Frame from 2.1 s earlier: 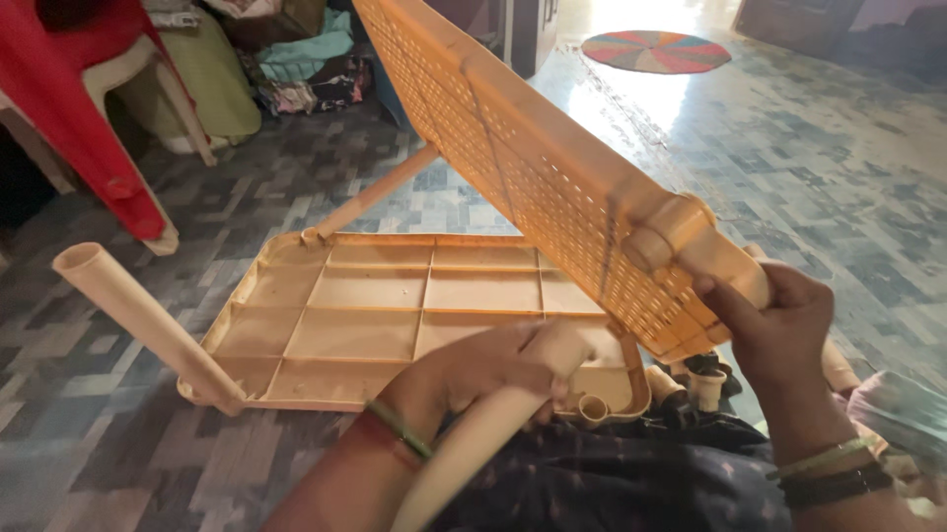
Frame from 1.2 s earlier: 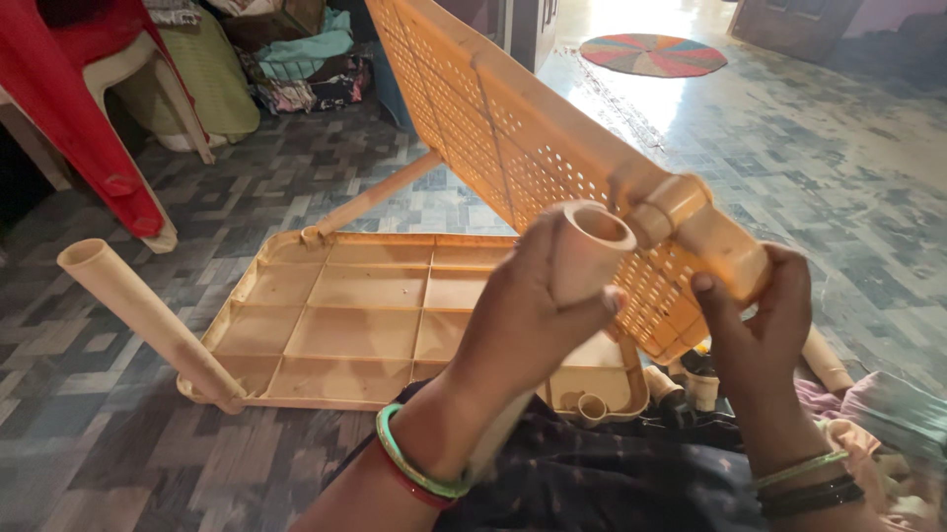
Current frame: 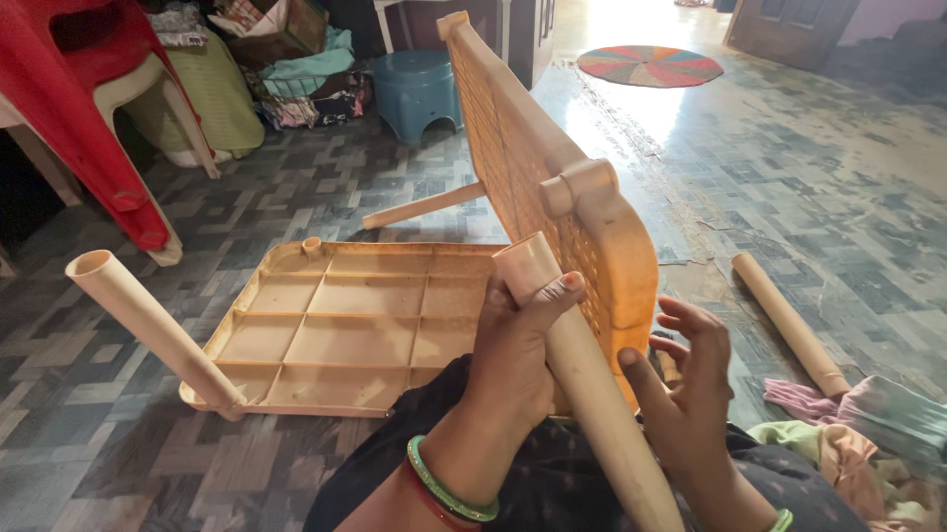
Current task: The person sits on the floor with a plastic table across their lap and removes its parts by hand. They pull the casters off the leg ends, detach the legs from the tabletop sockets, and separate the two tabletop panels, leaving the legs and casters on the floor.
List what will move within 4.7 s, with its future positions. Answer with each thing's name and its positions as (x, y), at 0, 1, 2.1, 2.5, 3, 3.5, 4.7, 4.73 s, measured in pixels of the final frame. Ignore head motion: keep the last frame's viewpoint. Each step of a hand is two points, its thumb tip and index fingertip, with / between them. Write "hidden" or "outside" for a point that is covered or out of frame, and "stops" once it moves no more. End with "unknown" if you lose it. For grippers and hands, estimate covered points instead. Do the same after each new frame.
beige plastic tube leg: (592, 392) (623, 304) (745, 262) (728, 279) (686, 308) (679, 331) (653, 332) (653, 332)
left hand: (575, 281)/(549, 263) (664, 316)/(611, 235) (729, 389)/(697, 294) (725, 413)/(703, 326) (705, 410)/(686, 349) (708, 425)/(689, 363) (688, 430)/(659, 369) (689, 430)/(658, 369)
right hand: (623, 352)/(660, 307) (630, 440)/(618, 408) (720, 382)/(707, 362) (727, 386)/(731, 356) (704, 368)/(707, 347) (702, 354)/(705, 351) (670, 396)/(688, 371) (668, 397)/(687, 372)

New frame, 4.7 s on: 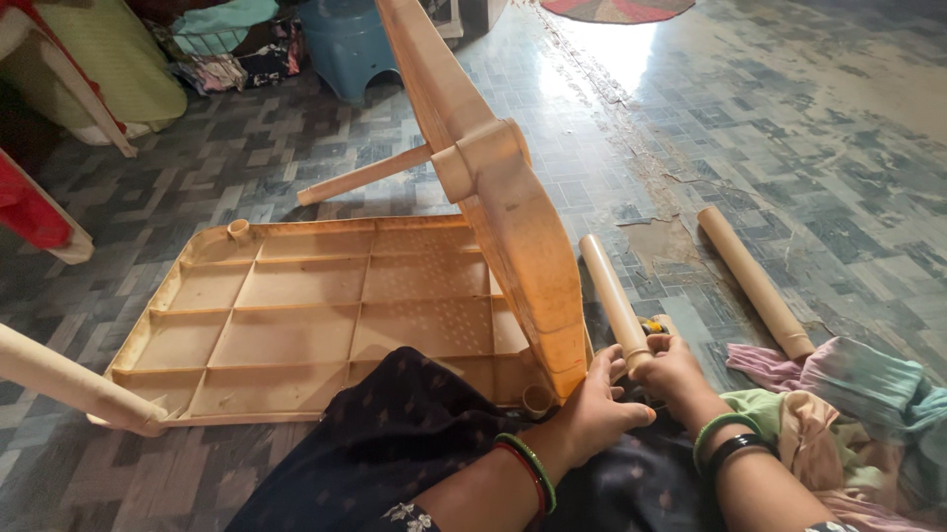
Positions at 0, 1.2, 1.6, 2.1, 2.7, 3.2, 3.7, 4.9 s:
beige plastic tube leg: (617, 303) (594, 300) (603, 321) (603, 321) hidden hidden hidden hidden
left hand: (651, 417)/(620, 347) (645, 424)/(630, 364) (646, 422)/(643, 372) (665, 411)/(648, 347) (626, 388)/(623, 337) (554, 344)/(539, 306) (532, 360)/(529, 309) (547, 399)/(531, 323)
right hand: (634, 370)/(654, 340) (626, 354)/(646, 333) (622, 355)/(637, 336) (639, 339)/(646, 327) (616, 375)/(634, 340) (584, 373)/(616, 328) (550, 372)/(581, 335) (549, 364)/(570, 338)

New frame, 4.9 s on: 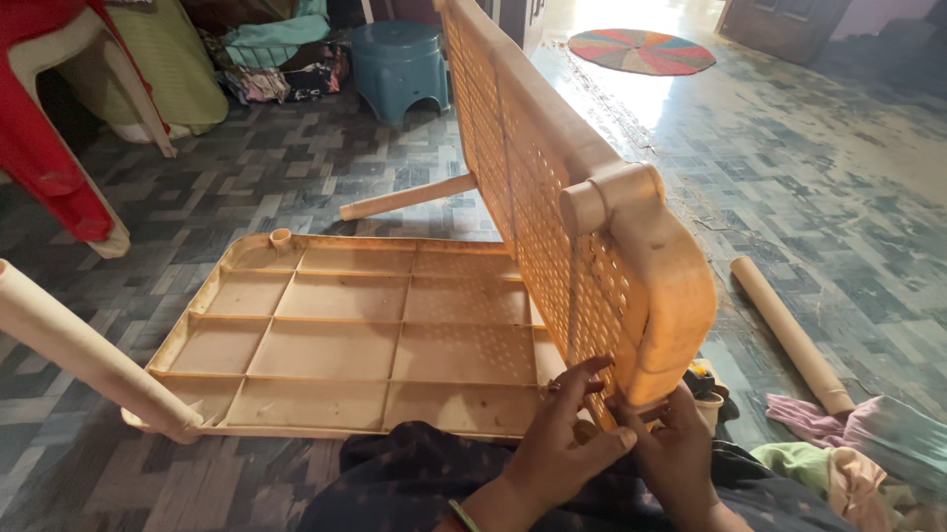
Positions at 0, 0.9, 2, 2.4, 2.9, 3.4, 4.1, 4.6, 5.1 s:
perforated orange plastic tabletop panel: (559, 199) (555, 207) (550, 209) (597, 216) (586, 209) (577, 209) (558, 218) (560, 227) (566, 221)
beige plastic tube leg: (408, 197) (409, 196) (404, 197) (391, 208) (391, 207) (394, 210) (395, 217) (390, 219) (373, 218)
left hand: (628, 440)/(607, 362) (597, 284)/(577, 232) (603, 252)/(618, 201) (750, 273)/(771, 185) (683, 257)/(691, 198) (600, 272)/(602, 242) (568, 144)/(529, 143) (592, 131)/(571, 113) (585, 192)/(608, 125)
right hand: (615, 405)/(635, 380) (628, 337)/(673, 312) (590, 213)/(608, 172) (715, 198)/(717, 141) (695, 216)/(695, 176) (654, 229)/(659, 183) (615, 285)/(619, 241) (606, 273)/(608, 233) (681, 261)/(673, 232)

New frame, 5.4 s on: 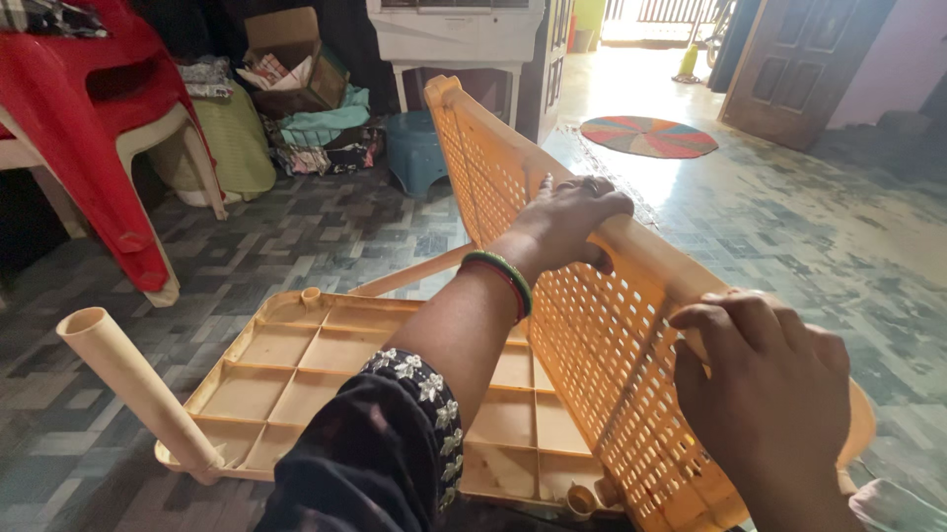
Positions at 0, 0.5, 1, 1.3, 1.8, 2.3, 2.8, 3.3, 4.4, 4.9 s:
perforated orange plastic tabletop panel: (577, 288) (544, 291) (513, 309) (512, 306) (512, 308) (556, 266) (593, 311) (580, 309) (552, 295) (536, 322)
beige plastic tube leg: (411, 275) (289, 325) (288, 377) (286, 375) (279, 379) (337, 376) (346, 388) (334, 395) (355, 389) (348, 399)
left hand: (606, 271)/(627, 213) (641, 293)/(652, 225) (596, 290)/(590, 225) (583, 283)/(584, 216) (509, 247)/(506, 192) (592, 226)/(587, 167) (612, 265)/(614, 212) (508, 332)/(488, 283) (450, 379)/(428, 348) (379, 398)/(362, 377)
right hand: (688, 340)/(685, 320) (771, 334)/(779, 342) (599, 296)/(615, 238) (569, 291)/(596, 237) (587, 289)/(599, 244) (694, 258)/(710, 195) (616, 277)/(629, 224) (610, 269)/(619, 212) (489, 373)/(483, 336) (441, 401)/(432, 366)

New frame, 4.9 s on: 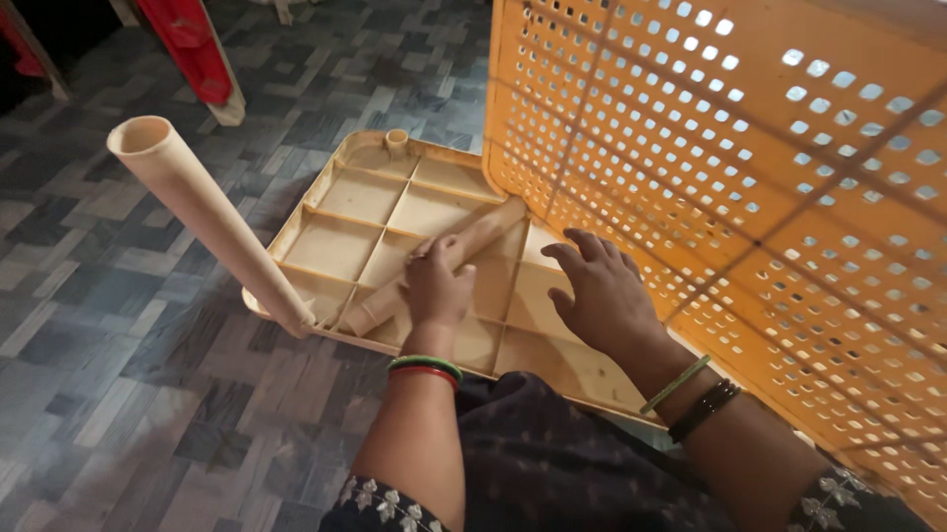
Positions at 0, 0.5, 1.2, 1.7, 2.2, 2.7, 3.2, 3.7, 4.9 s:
perforated orange plastic tabletop panel: (769, 222) (769, 222) (751, 183) (778, 181) (771, 180) (782, 205) (777, 266) (797, 303) (743, 317)
beige plastic tube leg: (436, 266) (432, 272) (440, 220) (477, 191) (532, 124) (561, 124) (733, 139) (915, 213) (906, 450)
left hand: (468, 269)/(451, 240) (376, 314)/(374, 299) (425, 243)/(415, 214) (475, 162)/(452, 125) (543, 75)/(517, 10) (590, 70)/outside (716, 179)/(694, 129) (767, 329)/(754, 313) outside/(648, 432)
right hand: (553, 295)/(548, 250) (543, 315)/(541, 276) (521, 289)/(520, 230) (511, 274)/(523, 188) (529, 201)/(549, 127) (537, 178)/(548, 141) (674, 218)/(674, 175) (839, 284)/(814, 247) (721, 470)/(762, 420)

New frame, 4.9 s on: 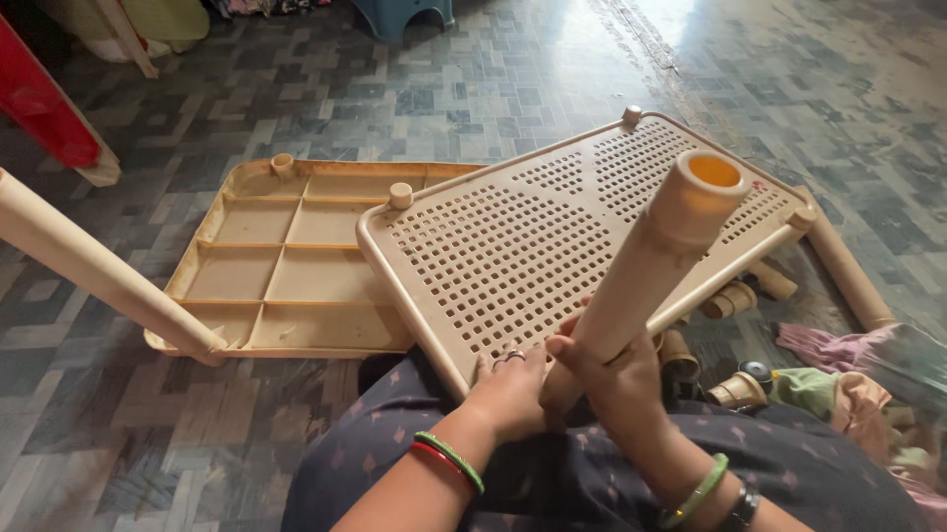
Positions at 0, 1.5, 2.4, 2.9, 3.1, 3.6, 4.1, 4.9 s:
perforated orange plastic tabletop panel: (577, 236) (560, 226) (537, 218) (506, 222) (500, 225) stops
beige plastic tube leg: (644, 273) (644, 270) (666, 259) (658, 230) (661, 235) (663, 233) (698, 244) (661, 245)
left hand: (562, 430)/(536, 355) (596, 334)/(608, 345) (584, 312)/(619, 302) (621, 375)/(606, 312) (616, 376)/(618, 350) (632, 351)/(607, 326) (617, 315)/(641, 298) (629, 371)/(625, 314)
right hand: (556, 344)/(585, 301) (573, 345)/(586, 320) (569, 320)/(597, 308) (624, 355)/(599, 308) (598, 338)/(574, 290) (586, 314)/(597, 279) (593, 311)/(617, 284) (614, 351)/(598, 299)

